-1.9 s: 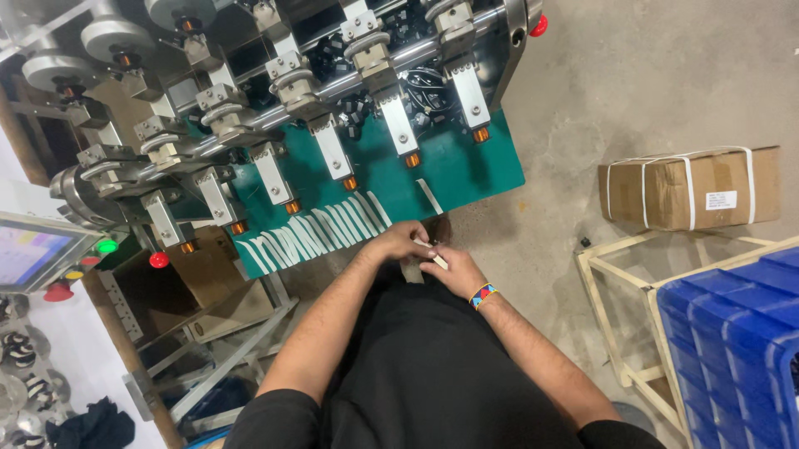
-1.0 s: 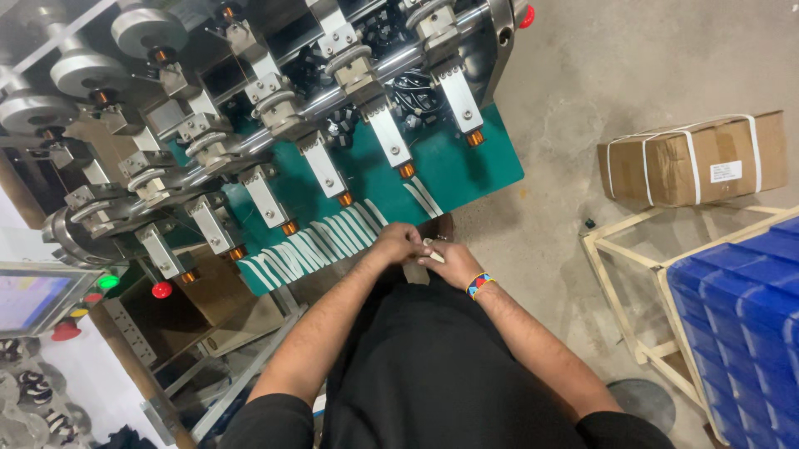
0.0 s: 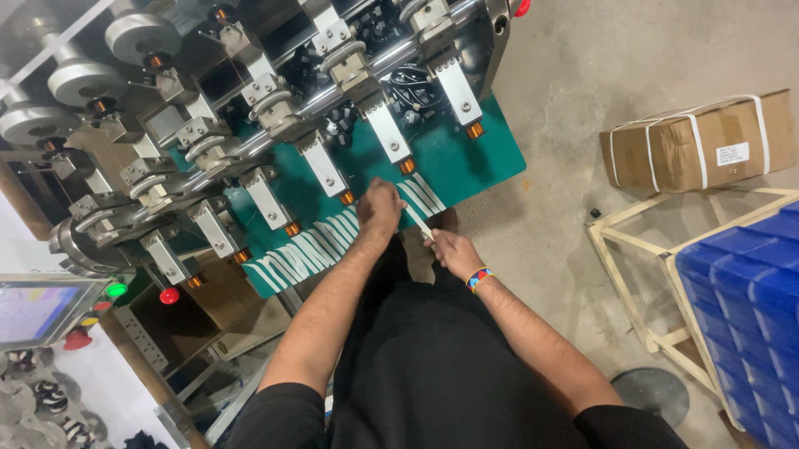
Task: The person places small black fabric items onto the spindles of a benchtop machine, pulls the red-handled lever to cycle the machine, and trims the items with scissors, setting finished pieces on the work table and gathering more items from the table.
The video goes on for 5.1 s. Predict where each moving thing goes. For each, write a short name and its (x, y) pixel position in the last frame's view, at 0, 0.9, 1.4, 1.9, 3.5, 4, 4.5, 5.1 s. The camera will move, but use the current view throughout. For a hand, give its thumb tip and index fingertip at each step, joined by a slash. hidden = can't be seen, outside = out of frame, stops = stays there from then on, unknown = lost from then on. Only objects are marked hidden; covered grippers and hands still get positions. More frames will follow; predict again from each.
black-handled scissors: (411, 89) (411, 89) (411, 89) (411, 89) hidden hidden (421, 195) outside
thin masking tape roll: (432, 241) (427, 239) (420, 248) (418, 251) hidden (259, 234) stops
strip of white tape: (416, 218) (408, 204) (408, 204) (408, 204) hidden hidden hidden hidden
strip of white tape: hidden hidden (407, 234) (383, 216) hidden hidden hidden hidden
left hand: (408, 199)/(397, 199) (398, 196)/(385, 190) (401, 227)/(388, 225) (401, 237)/(381, 221) (356, 301)/(353, 299) (321, 302)/(321, 305) (322, 288)/(325, 288) outside
right hand: (426, 226)/(420, 240) (417, 224)/(417, 241) (409, 246)/(408, 251) (400, 251)/(408, 249) (301, 246)/(283, 238) (407, 86)/(410, 70) (430, 193)/(424, 172) outside

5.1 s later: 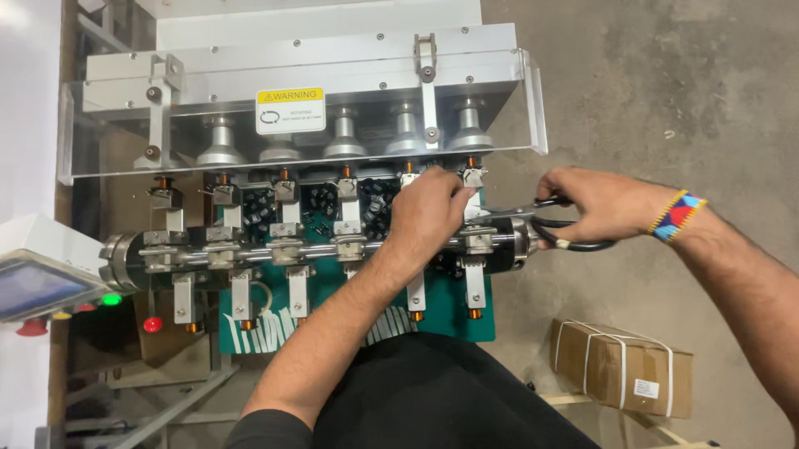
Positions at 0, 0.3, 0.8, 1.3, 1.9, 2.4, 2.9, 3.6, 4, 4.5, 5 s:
black-handled scissors: (539, 220) (520, 218) (578, 243) (461, 232) (496, 277) (395, 237) (434, 276) (343, 256) (324, 251) (272, 262) (281, 287)
left hand: (471, 194)/(458, 194) (469, 192)/(457, 194) (490, 202)/(484, 201) (403, 199)/(388, 203) (433, 204)/(426, 204) (342, 204)/(332, 209) (375, 209)/(366, 208) (285, 202)/(280, 205) (271, 208)/(265, 210) (219, 200)/(211, 200) (202, 191)/(194, 193)
right hand: (538, 250)/(543, 199) (526, 233)/(518, 197) (588, 258)/(580, 228) (477, 253)/(467, 206) (509, 294)/(494, 254) (404, 252)/(394, 217) (444, 293)/(431, 253) (352, 275)/(343, 238) (328, 277)/(326, 228) (281, 280)/(274, 243) (289, 309)/(282, 269)

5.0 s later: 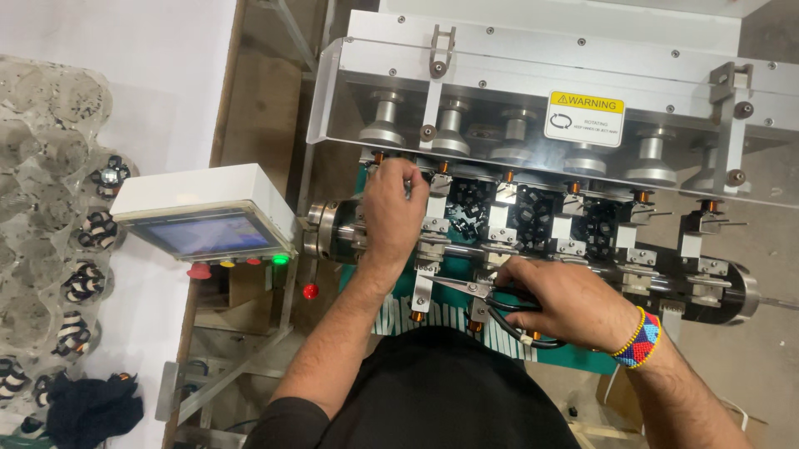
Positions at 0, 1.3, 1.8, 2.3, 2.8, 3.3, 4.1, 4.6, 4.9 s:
black-handled scissors: (497, 296) (401, 238) (532, 389) (563, 358) (591, 329) (619, 301) stops
black bobbin wound with copper wire: (652, 357) (652, 357) (652, 357) (652, 357) (652, 357) (652, 357) (516, 403) (499, 400) (538, 371)
left hand: (421, 176)/(415, 177) (364, 178)/(356, 178) (398, 193)/(394, 194) (447, 213)/(434, 210) (663, 351)/(677, 341) (591, 333)/(584, 342) (496, 402)/(511, 382) (487, 396)/(496, 373) (523, 372)/(525, 348)
right hand: (508, 321)/(499, 277) (420, 254)/(419, 218) (536, 399)/(530, 376) (586, 274)/(591, 260) (544, 387)/(543, 373) (639, 353)/(617, 336) (523, 369)/(513, 411) (512, 395)/(510, 393) (522, 401)/(512, 405)

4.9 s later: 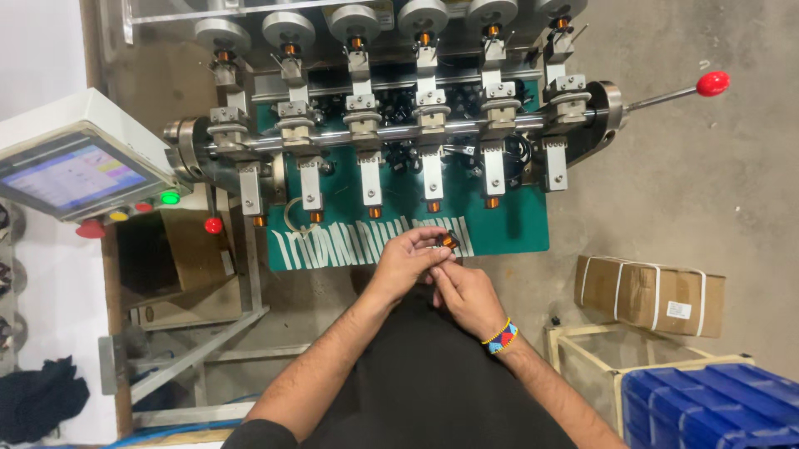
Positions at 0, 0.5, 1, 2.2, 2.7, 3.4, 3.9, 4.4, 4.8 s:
black bobbin wound with copper wire: (447, 241) (417, 261) (437, 254) (411, 270) (466, 261) (504, 217) stops
black bobbin wound with copper wire: (492, 202) (492, 202) (492, 202) (492, 202) (492, 202) (492, 202) (473, 248) (387, 230) (414, 247)
strip of white tape: (467, 236) (465, 235) (445, 273) (414, 269) hidden hidden hidden hidden hidden
left hand: (440, 251)/(442, 231) (417, 269)/(408, 251) (438, 267)/(432, 229) (403, 286)/(418, 244) (466, 256)/(455, 256) (425, 219)/(425, 221) (451, 259)/(453, 236) (399, 246)/(403, 220) (416, 258)/(420, 235)
right hand: (437, 272)/(432, 281) (457, 218)/(454, 212) (446, 258)/(441, 246) (427, 266)/(425, 259) (472, 266)/(471, 253) (498, 237)/(496, 220) (476, 236)/(473, 263) (421, 266)/(409, 278) (421, 269)/(421, 272)

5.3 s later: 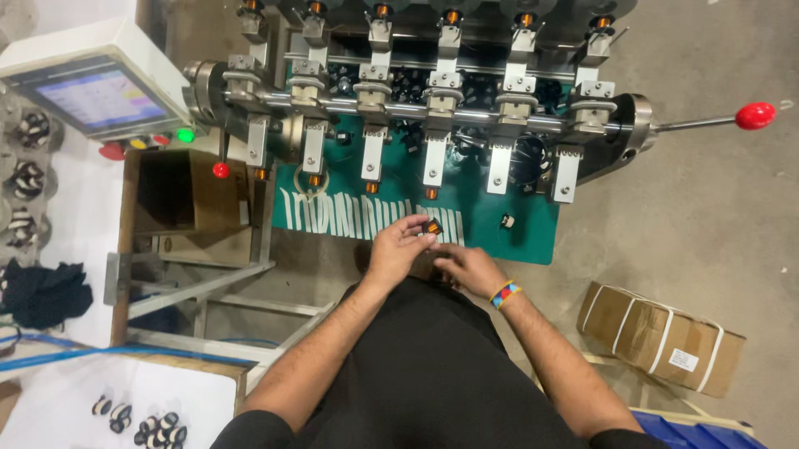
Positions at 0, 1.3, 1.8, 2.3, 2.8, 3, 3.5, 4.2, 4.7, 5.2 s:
black bobbin wound with copper wire: (431, 228) (388, 239) (391, 251) (437, 257) (511, 255) (524, 232) (515, 228) stops
black bobbin wound with copper wire: (431, 193) (431, 193) (431, 193) (431, 193) (431, 193) (431, 193) (431, 193) (390, 247) (402, 244) (436, 221)
strip of white tape: (459, 227) (399, 247) (392, 252) hidden hidden hidden hidden hidden hidden hidden
left hand: (429, 237)/(428, 217) (385, 240)/(400, 228) (385, 248)/(404, 244) (435, 269)/(448, 231) (446, 221)/(431, 211) (416, 190)/(413, 159) (434, 223)/(438, 227) (379, 258)/(393, 235) (400, 256)/(411, 236) (431, 232)/(432, 211)
right hand: (441, 256)/(443, 247) (414, 262)/(410, 261) (413, 249)/(410, 234) (450, 251)/(450, 245) (509, 257)/(506, 246) (518, 236)/(522, 225) (447, 204)/(440, 195) (417, 247)/(397, 274) (422, 252)/(420, 258) (446, 283)/(443, 284)

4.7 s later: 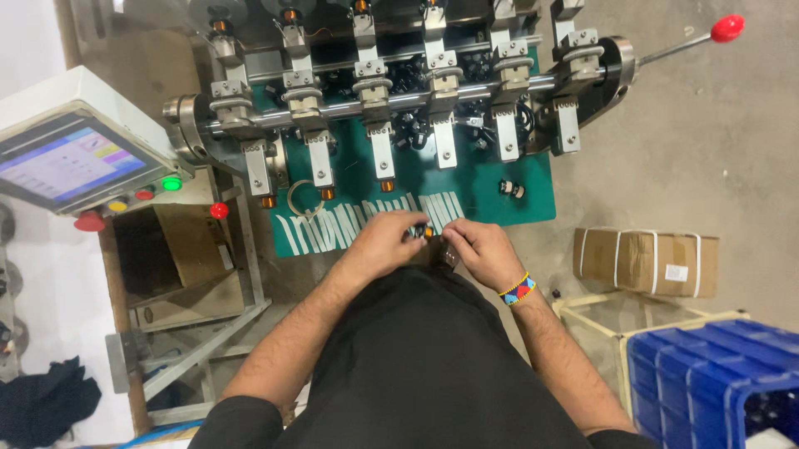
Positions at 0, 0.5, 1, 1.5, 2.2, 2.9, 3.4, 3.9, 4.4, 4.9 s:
black bobbin wound with copper wire: (426, 232) (451, 201) (421, 229) (418, 220) (415, 238) (478, 230) (481, 222) (484, 204) (481, 192) (481, 192)
black bobbin wound with copper wire: (387, 186) (387, 186) (387, 186) (387, 186) (387, 186) (387, 186) (387, 186) (387, 186) (387, 186) (381, 252)
strip of white tape: (457, 206) (457, 206) (460, 209) (420, 216) (408, 239) (483, 231) hidden hidden hidden hidden
left hand: (424, 246)/(427, 223) (447, 213)/(440, 194) (421, 240)/(411, 220) (418, 235)/(414, 204) (401, 239)/(414, 231) (463, 232)/(471, 214) (477, 233)/(472, 220) (377, 153)/(371, 148) (367, 198)/(373, 202) (377, 260)/(383, 232)
right hand: (448, 234)/(445, 241) (467, 261)/(463, 263) (446, 189)/(447, 183) (428, 237)/(428, 224) (435, 245)/(435, 241) (481, 211)/(477, 198) (498, 234)/(488, 217) (478, 205)/(480, 199) (412, 197)/(403, 192) (408, 232)/(410, 263)

